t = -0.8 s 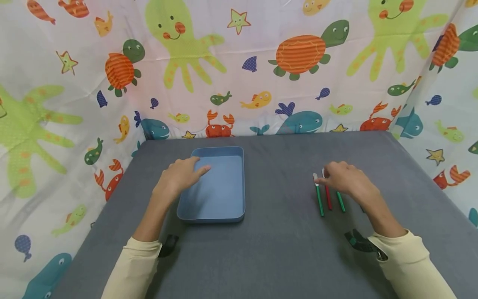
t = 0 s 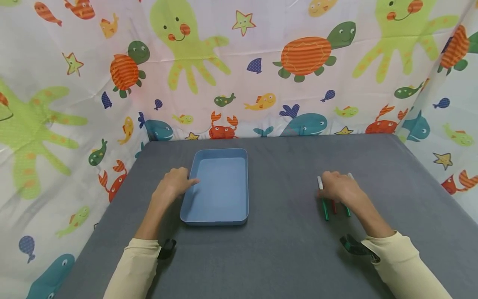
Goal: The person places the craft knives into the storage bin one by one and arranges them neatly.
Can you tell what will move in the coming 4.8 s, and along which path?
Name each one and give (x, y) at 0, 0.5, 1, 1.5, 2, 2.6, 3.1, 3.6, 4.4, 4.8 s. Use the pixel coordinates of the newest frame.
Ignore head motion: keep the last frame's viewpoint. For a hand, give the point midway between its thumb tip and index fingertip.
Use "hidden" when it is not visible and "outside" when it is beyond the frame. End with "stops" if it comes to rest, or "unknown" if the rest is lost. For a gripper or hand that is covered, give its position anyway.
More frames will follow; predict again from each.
green craft knife with clear cap: (323, 199) (320, 192) (278, 159) (245, 158) (218, 168) (206, 194) (193, 200) stops
right hand: (322, 194) (318, 186) (282, 161) (245, 158) (219, 168) (208, 188) (195, 195) (194, 195) (194, 197) (208, 178)

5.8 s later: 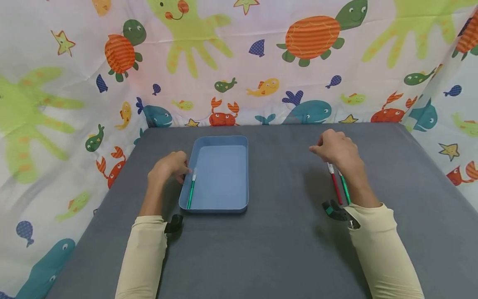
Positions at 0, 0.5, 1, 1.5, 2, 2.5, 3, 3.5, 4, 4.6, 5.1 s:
red craft knife with clear cap: (335, 184) (335, 184) (336, 182) (335, 182) (319, 172) (307, 164) (284, 159) (249, 165) (218, 175) (199, 187) (194, 189)
right hand: (314, 152) (333, 162) (336, 176) (333, 178) (317, 170) (304, 161) (282, 157) (248, 163) (218, 174) (200, 182) (197, 184)

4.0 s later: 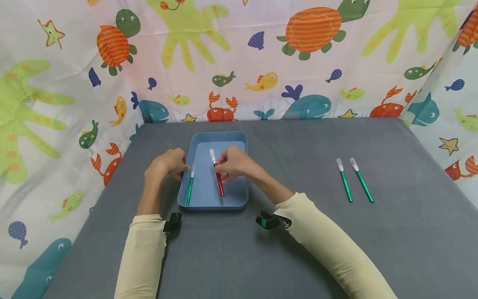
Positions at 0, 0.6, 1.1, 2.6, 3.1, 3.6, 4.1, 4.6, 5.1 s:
red craft knife with clear cap: (217, 173) (197, 184) (193, 186) stops
right hand: (218, 171) (199, 180) (196, 181) (203, 172) (229, 167) (282, 163) (330, 170) (342, 175) (342, 180)

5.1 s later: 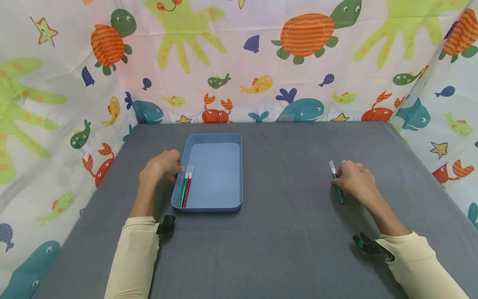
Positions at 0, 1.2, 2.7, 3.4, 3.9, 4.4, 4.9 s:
green craft knife with clear cap: (336, 183) (333, 178) (243, 176) (207, 183) (199, 186) (193, 188) (192, 188)
right hand: (334, 181) (332, 175) (243, 174) (210, 181) (203, 185) (199, 187) (194, 188)

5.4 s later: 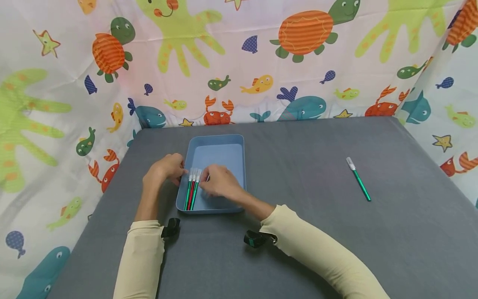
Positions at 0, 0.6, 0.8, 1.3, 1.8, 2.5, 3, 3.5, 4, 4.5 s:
green craft knife with clear cap: (358, 179) (358, 179) (358, 179) (358, 179) (358, 179) (357, 178) (357, 176) (339, 169) (301, 165) (258, 170)
right hand: (204, 185) (234, 166) (247, 163) (310, 165) (357, 169) (357, 178) (357, 177) (338, 169) (302, 168) (260, 171)

